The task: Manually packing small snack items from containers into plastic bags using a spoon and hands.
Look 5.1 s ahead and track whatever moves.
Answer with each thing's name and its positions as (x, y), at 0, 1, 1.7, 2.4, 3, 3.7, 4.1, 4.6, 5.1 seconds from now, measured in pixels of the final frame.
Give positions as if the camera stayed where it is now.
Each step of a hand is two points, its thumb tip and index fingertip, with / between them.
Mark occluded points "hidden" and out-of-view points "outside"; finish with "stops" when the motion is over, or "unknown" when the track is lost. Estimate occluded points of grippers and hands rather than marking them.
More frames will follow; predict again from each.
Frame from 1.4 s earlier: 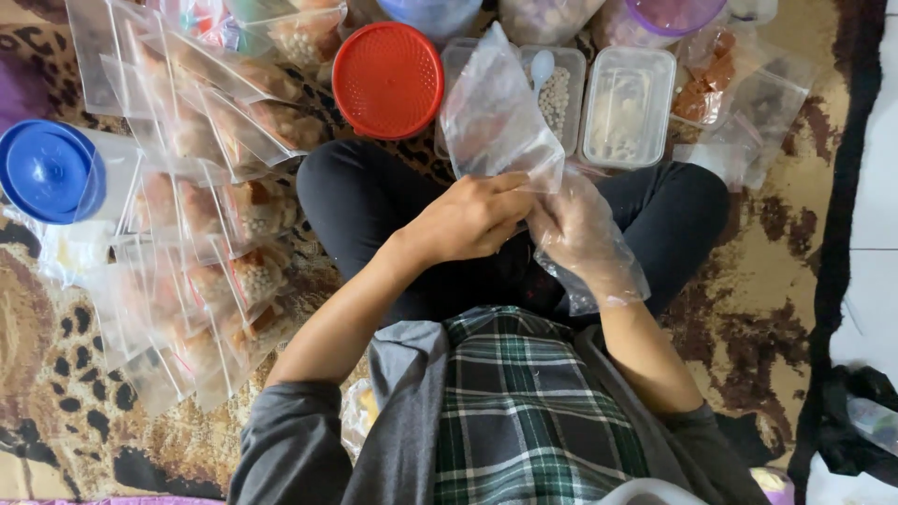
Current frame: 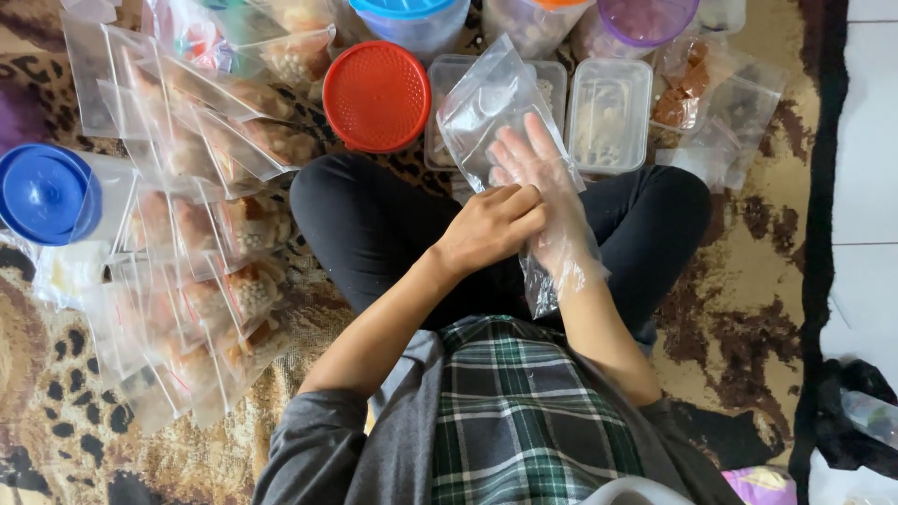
empty clear plastic zip bag: (501, 119) (595, 262) (580, 308) (563, 258) (554, 263) (565, 277) (563, 276) (549, 273) (533, 203)
left hand: (533, 212)/(543, 215) (520, 228)/(517, 198) (507, 317)/(525, 305) (491, 218)/(523, 169) (435, 198)/(503, 129) (498, 249)/(541, 189) (497, 232)/(499, 237) (490, 206)/(494, 221) (444, 128)/(440, 113)
right hand: (533, 159)/(534, 115) (571, 215)/(561, 224) (534, 218)/(528, 219) (528, 239)/(516, 226) (498, 257)/(490, 229) (504, 242)/(493, 211) (510, 229)/(495, 202) (506, 211)/(488, 190) (521, 187)/(492, 170)

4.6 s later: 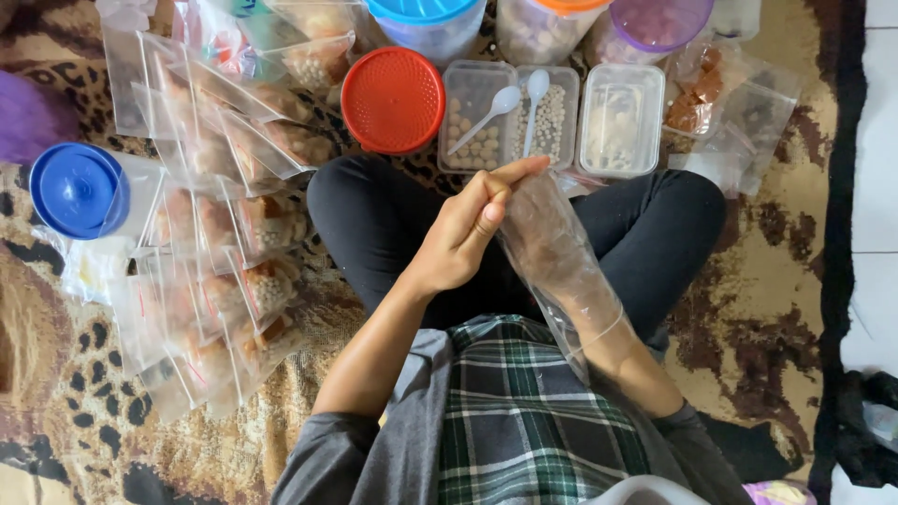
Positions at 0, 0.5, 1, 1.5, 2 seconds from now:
empty clear plastic zip bag: (558, 269) (543, 201) (501, 141) (443, 85) (440, 87)
left hand: (501, 199)/(505, 216) (457, 127)/(455, 113) (513, 169)/(482, 147) (389, 92)/(475, 78) (401, 95)/(475, 85)
right hand: (517, 210)/(500, 189) (532, 185)/(503, 169) (489, 179)/(486, 142) (500, 196)/(469, 172) (517, 172)/(480, 172)

